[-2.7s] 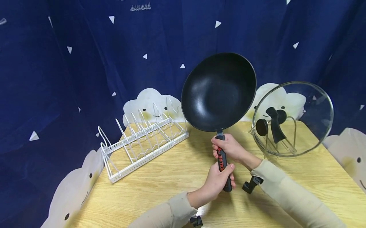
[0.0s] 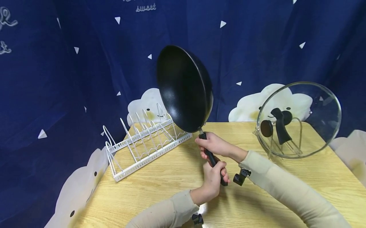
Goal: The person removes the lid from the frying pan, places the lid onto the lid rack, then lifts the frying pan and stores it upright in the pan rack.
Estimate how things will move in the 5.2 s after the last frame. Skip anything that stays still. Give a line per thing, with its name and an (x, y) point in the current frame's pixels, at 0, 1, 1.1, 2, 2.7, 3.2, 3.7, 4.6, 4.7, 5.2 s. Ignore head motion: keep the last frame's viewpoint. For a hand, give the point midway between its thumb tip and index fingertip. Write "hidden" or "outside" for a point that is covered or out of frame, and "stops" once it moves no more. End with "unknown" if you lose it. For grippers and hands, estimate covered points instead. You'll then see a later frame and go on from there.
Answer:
black frying pan: (186, 92) (178, 96) (177, 97) (174, 100) (173, 106) (173, 110) (173, 111) (171, 111) stops
left hand: (226, 164) (220, 161) (220, 160) (215, 160) (212, 160) (211, 160) (211, 160) (207, 156) stops
right hand: (200, 145) (195, 144) (195, 144) (191, 144) (188, 145) (187, 147) (187, 147) (184, 146) stops

